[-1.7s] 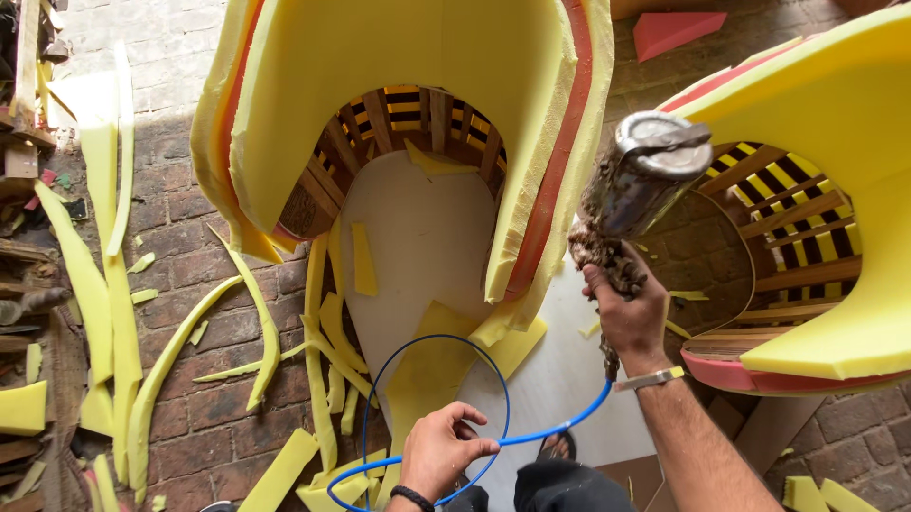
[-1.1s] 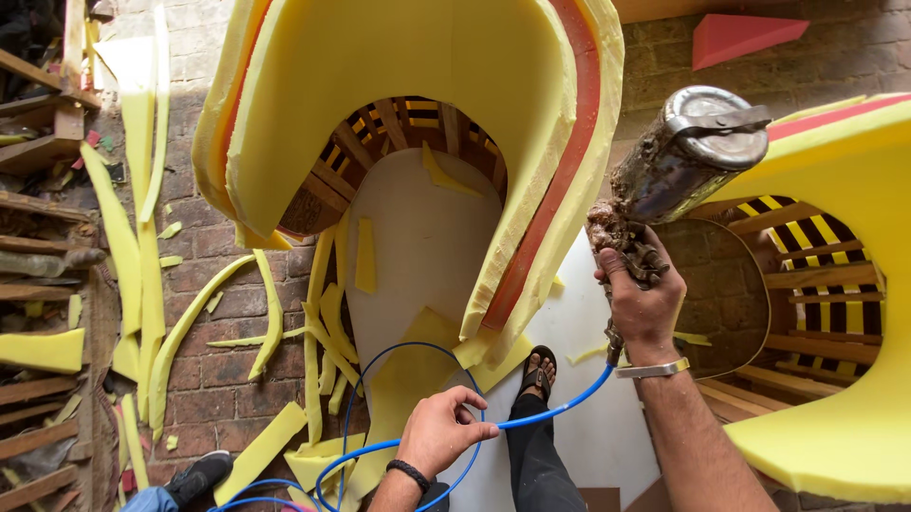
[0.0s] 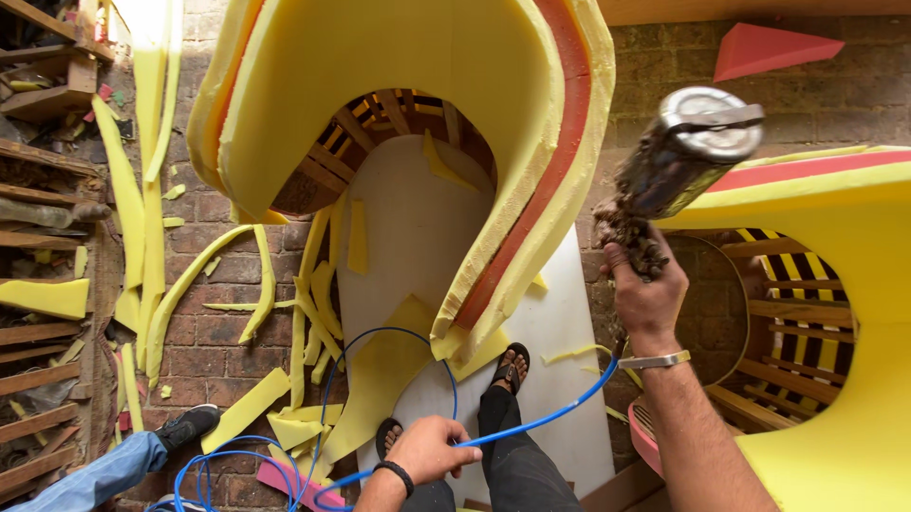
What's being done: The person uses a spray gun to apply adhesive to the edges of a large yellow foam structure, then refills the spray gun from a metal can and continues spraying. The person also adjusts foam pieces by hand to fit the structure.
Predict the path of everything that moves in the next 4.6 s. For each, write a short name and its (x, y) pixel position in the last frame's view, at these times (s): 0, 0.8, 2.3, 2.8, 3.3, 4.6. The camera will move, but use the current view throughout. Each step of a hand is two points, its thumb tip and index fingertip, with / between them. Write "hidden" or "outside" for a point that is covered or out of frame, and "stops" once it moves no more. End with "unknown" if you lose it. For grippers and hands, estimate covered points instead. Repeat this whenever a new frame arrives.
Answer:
metal glue spray gun: (660, 182) (736, 60) outside outside (210, 36) outside
blue air hose: (477, 442) (470, 394) (397, 334) (320, 340) (262, 368) (308, 482)
left hand: (476, 456)/(464, 460) (475, 413)/(467, 411) (363, 333)/(365, 344) (226, 367)/(228, 375) (99, 416)/(103, 417) outside
right hand: (608, 248)/(624, 224) (669, 145)/(689, 113) outside outside (225, 130)/(231, 92) outside

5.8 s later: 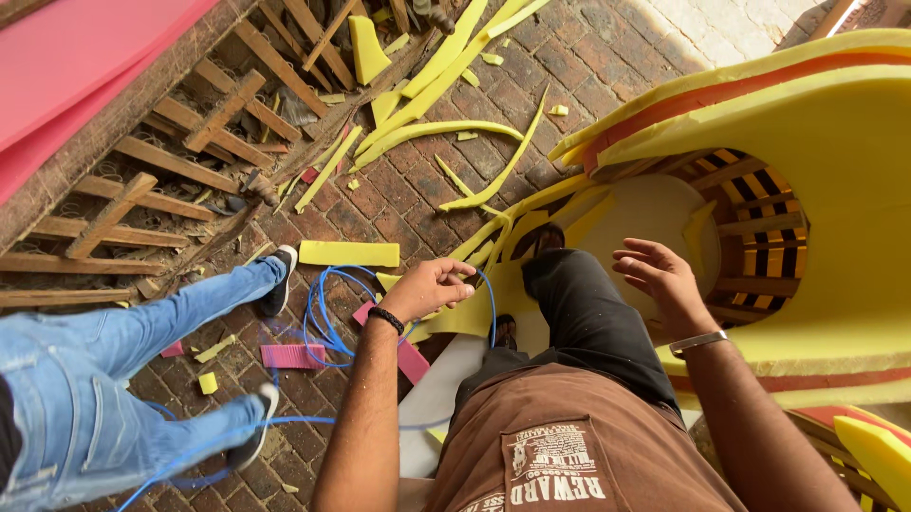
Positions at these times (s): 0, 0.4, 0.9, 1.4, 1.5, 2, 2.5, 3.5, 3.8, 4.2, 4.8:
left hand: (468, 292)/(470, 277) (489, 170)/(488, 160) outside outside outside outside outside outside outside outside outside
right hand: (626, 261)/(626, 243) (632, 131)/(614, 127) outside outside outside outside outside outside outside outside outside

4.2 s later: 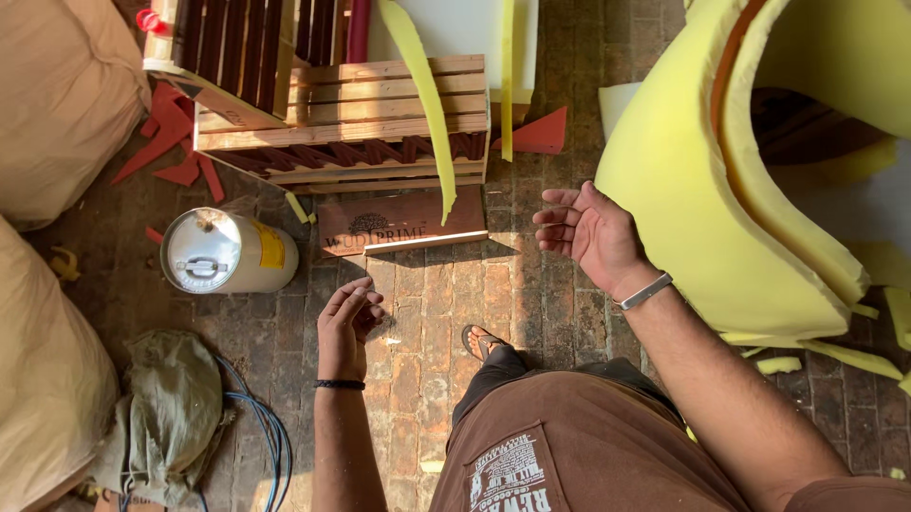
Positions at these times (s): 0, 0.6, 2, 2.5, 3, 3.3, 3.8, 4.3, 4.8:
left hand: (358, 290)/(368, 281) (550, 265)/(555, 261) unknown
right hand: (592, 185)/(550, 201) (778, 279)/(735, 270) (850, 405)/(815, 378) (815, 399)/(786, 371) (813, 412)/(794, 391) (827, 453)/(813, 432) (869, 433)/(849, 415) (758, 295)/(797, 255) (734, 314)/(766, 276)

